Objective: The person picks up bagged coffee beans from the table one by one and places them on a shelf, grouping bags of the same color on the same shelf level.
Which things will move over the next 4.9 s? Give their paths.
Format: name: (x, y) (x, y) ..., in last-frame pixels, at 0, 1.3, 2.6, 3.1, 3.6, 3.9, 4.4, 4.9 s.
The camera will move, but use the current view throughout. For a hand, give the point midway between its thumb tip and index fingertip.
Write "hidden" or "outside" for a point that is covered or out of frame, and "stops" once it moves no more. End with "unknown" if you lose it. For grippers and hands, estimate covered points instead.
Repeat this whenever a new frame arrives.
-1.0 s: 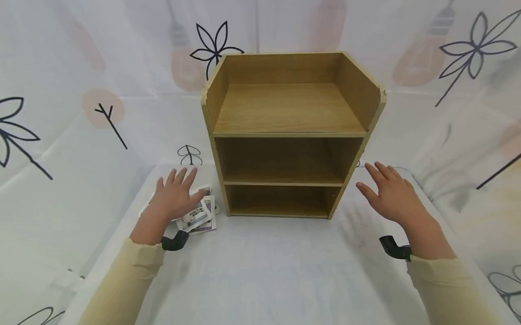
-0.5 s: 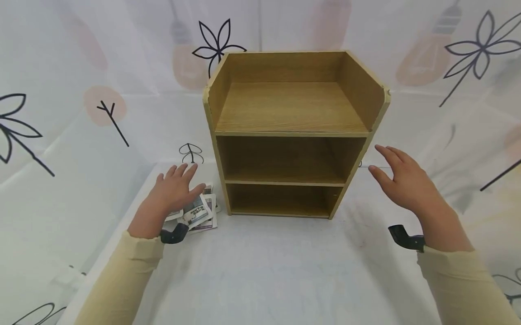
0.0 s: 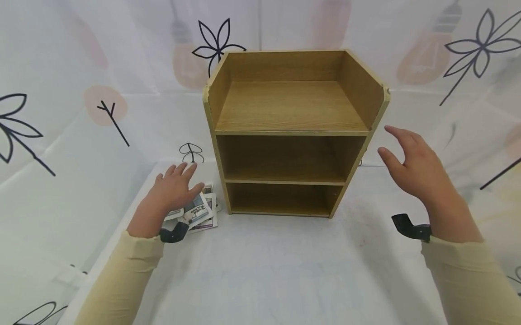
right hand: (394, 137) (382, 88) (380, 93) stops

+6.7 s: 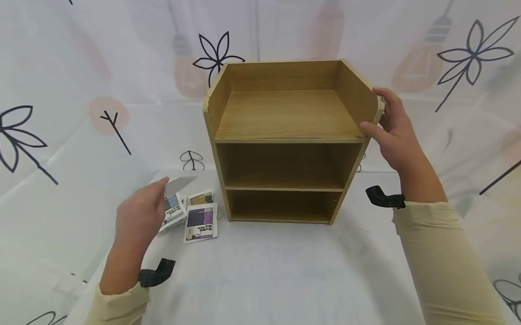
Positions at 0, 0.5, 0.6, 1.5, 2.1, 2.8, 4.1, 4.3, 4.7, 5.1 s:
white coffee bag with blue label: (176, 186) (171, 178) (171, 175) (175, 161) (181, 156) (209, 144) (244, 131) (247, 134) stops
left hand: (170, 185) (165, 176) (165, 173) (162, 159) (163, 154) (195, 142) (237, 130) (244, 134) (254, 144) (257, 144)

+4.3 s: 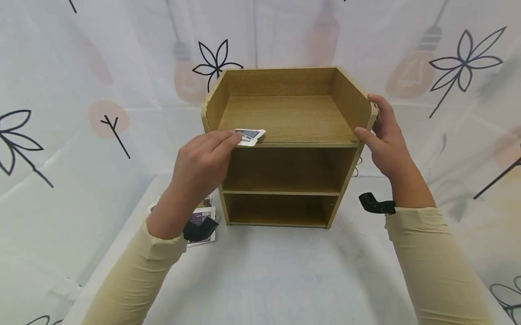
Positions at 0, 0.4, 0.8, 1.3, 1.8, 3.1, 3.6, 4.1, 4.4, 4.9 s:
white coffee bag with blue label: (244, 137) (245, 136) (245, 134) (245, 129) (245, 125) (249, 121) stops
left hand: (241, 138) (251, 147) (254, 147) (255, 140) (255, 136) (256, 133) (247, 138) (232, 145) (221, 149) (211, 161)

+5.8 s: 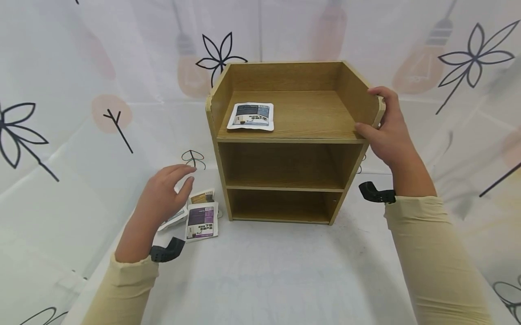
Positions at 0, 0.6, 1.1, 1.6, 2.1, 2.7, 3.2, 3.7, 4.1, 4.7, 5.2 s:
white coffee bag with blue label: (172, 213) (172, 213) (172, 213) (172, 213) (171, 206) (172, 205) (170, 206) (169, 203) (168, 200) (164, 196) (162, 191)
left hand: (200, 175) (192, 183) (189, 192) (186, 201) (182, 208) (185, 211) (185, 214) (178, 210) (173, 206) (164, 196) (159, 190)

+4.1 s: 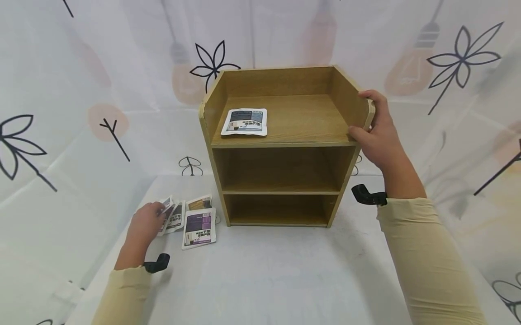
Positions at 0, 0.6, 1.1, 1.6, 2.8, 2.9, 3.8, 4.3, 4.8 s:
white coffee bag with blue label: (164, 207) (159, 202) (157, 197) (156, 187) (151, 163) (150, 160) (148, 141) (149, 126) (156, 115)
left hand: (170, 213) (160, 203) (156, 197) (154, 186) (143, 161) (142, 158) (135, 137) (131, 123) (136, 111)

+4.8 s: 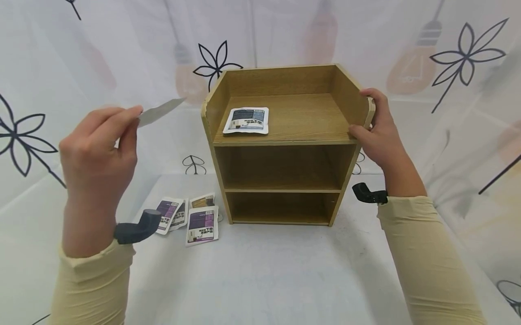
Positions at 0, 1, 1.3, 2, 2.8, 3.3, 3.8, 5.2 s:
white coffee bag with blue label: (158, 113) (182, 103) (194, 101) (223, 107) (261, 116) (278, 127) (289, 137) (298, 133)
left hand: (140, 110) (169, 100) (178, 101) (209, 108) (251, 121) (274, 132) (290, 142) (311, 145)

